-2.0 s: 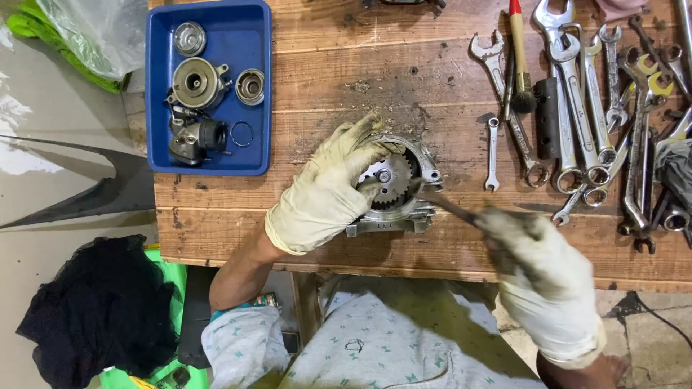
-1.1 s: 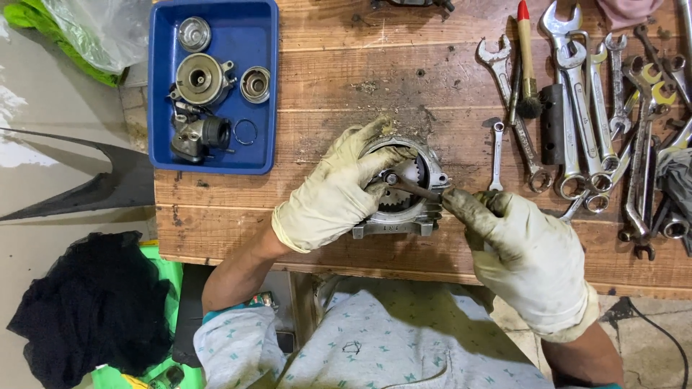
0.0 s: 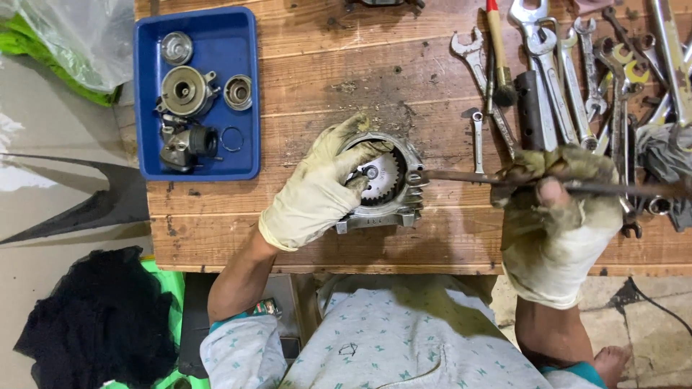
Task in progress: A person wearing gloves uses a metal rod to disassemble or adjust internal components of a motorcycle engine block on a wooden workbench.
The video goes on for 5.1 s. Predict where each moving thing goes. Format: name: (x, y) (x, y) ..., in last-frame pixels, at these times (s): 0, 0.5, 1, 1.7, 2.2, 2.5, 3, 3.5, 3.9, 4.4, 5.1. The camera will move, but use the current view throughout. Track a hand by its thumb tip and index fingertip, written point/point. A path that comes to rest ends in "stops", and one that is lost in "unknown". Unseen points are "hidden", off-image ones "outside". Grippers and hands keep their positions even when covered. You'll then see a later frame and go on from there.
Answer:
rusty double ring wrench: (546, 185) (489, 196) (470, 210) (476, 178) (474, 191) (475, 193) (566, 214) (643, 199) (608, 186) (597, 183) (545, 189)
left hand: (367, 176)/(380, 148) (368, 173)/(382, 149) (369, 174)/(387, 150) (366, 176)/(381, 152) (368, 179)/(376, 146) (359, 174)/(367, 150) (363, 175)/(375, 146) (362, 176)/(375, 148) (362, 175)/(373, 148) (352, 173)/(375, 147) (362, 179)/(379, 150)
right hand: (547, 181)/(565, 165) (484, 198)/(497, 186) (470, 216)/(479, 200) (483, 175)/(489, 155) (476, 188)/(481, 178) (483, 187)/(478, 182) (611, 220)/(594, 210) (622, 200)/(639, 182) (591, 182)/(593, 164) (566, 166)/(579, 146) (486, 175)/(499, 149)

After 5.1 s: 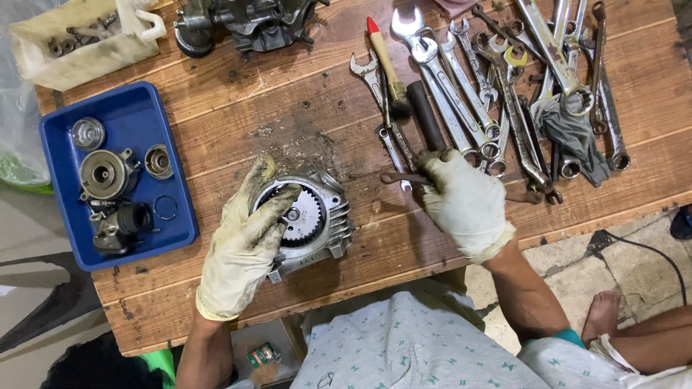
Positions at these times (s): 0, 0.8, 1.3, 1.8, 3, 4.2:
rusty double ring wrench: (461, 187) hidden hidden (465, 145) (339, 228) (418, 234)
long L-shaped hex key: hidden (411, 15) (374, 80) (323, 172) (244, 239) (249, 203)
left hand: (280, 229)/(289, 198) (278, 229)/(281, 196) (226, 233)/(237, 162) (254, 222)/(262, 165) (254, 242)/(286, 226) (259, 205)/(283, 192)
right hand: (406, 187)/(413, 159) (435, 33)/(426, 17) unknown

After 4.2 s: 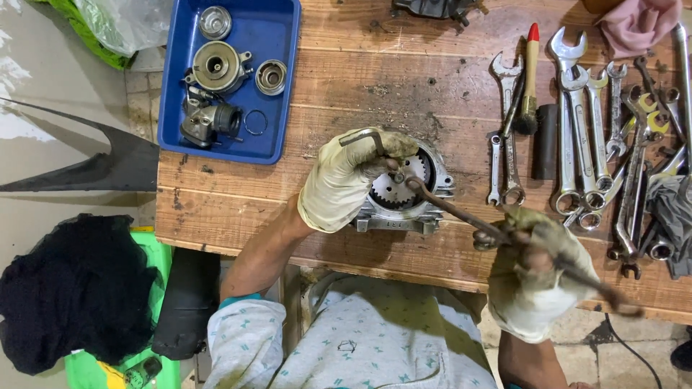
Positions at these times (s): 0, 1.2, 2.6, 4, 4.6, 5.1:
rusty double ring wrench: (514, 242) (495, 211) (459, 134) stops
left hand: (385, 149)/(408, 147) (399, 161)/(405, 137) (382, 152)/(402, 133) (393, 163)/(394, 136) stops
right hand: (544, 264)/(536, 241) (509, 210)/(505, 202) (478, 139)/(493, 126) (408, 192)/(410, 166) (411, 188)/(394, 159) (396, 187)/(410, 162)

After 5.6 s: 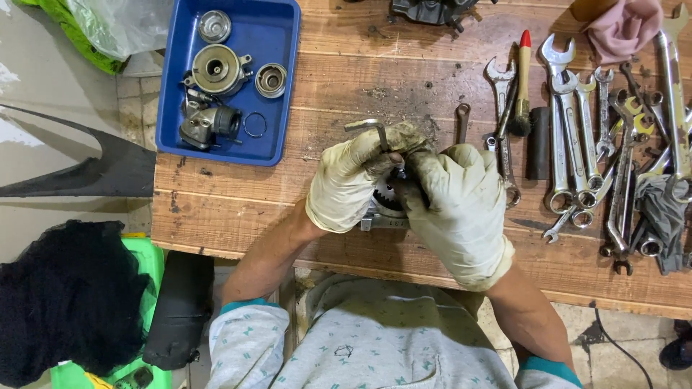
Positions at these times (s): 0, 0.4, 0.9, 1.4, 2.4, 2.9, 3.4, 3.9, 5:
left hand: (397, 164)/(396, 138) (394, 163)/(394, 135) (393, 161)/(398, 135) (373, 137)/(405, 136) (391, 159)/(400, 137) (399, 165)/(401, 137) (398, 164)/(397, 136) stops
right hand: (414, 173)/(424, 165) (415, 177)/(413, 158) (409, 190)/(417, 156) (419, 181)/(424, 159) (396, 178)/(423, 153) (414, 178)/(417, 152) (406, 188)/(414, 150) (394, 176)/(421, 158) (412, 183)/(410, 162)

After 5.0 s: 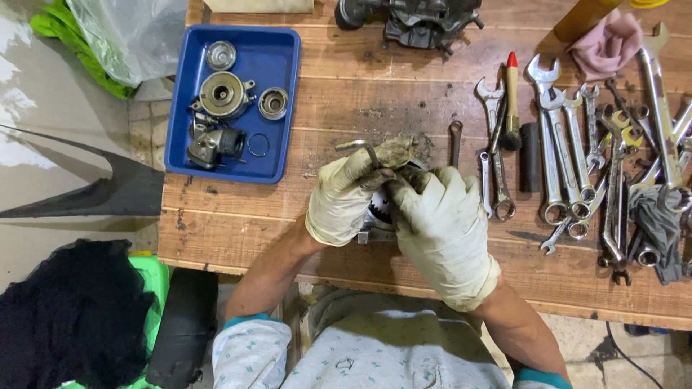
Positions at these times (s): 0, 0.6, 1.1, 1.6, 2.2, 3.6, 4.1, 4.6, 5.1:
long L-shaped hex key: (372, 156) (372, 155) (372, 157) (373, 155) (374, 153) (377, 157) (364, 169) (417, 184) (471, 190)
small silver sprocket bolt: hidden hidden hidden hidden hidden (269, 73) (282, 56) stops
left hand: (388, 178)/(388, 155) (400, 164)/(398, 151) (400, 164)/(400, 151) (399, 165)/(397, 152) (395, 166)/(395, 153) (379, 174)/(380, 151) (373, 185)/(379, 168) (415, 186)/(411, 173) (386, 175)/(393, 118)
right hand: (406, 199)/(403, 178) (402, 210)/(403, 180) (401, 212)/(399, 185) (405, 208)/(404, 186) (410, 211)/(400, 193) (263, 82)/(259, 77) (336, 61)/(327, 49) (453, 171)/(460, 176) (517, 202)/(542, 176)

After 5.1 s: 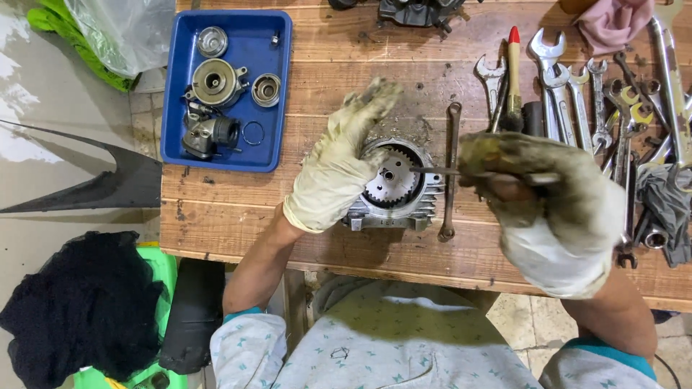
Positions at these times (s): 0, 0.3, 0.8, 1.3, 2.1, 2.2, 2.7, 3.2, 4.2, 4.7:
long L-shaped hex key: (465, 173) (443, 167) (449, 170) (451, 168) (436, 169) (438, 167) (443, 163) (565, 167) (480, 210) (480, 232)
left hand: (382, 160)/(387, 100) (386, 157)/(395, 125) (388, 156)/(399, 125) (389, 154)/(396, 126) (386, 156)/(396, 126) (391, 154)/(400, 124) (387, 155)/(393, 125) (383, 173)/(403, 152) (379, 186)/(392, 154) (376, 168)/(387, 148)
right hand: (513, 184)/(537, 156) (461, 170)/(429, 151) (485, 206)/(488, 206) (494, 189)/(505, 179) (456, 188)/(463, 208) (462, 176)/(443, 168) (462, 165)/(461, 168) (576, 155)/(594, 136) (473, 178)/(482, 175) (452, 162)/(456, 154)

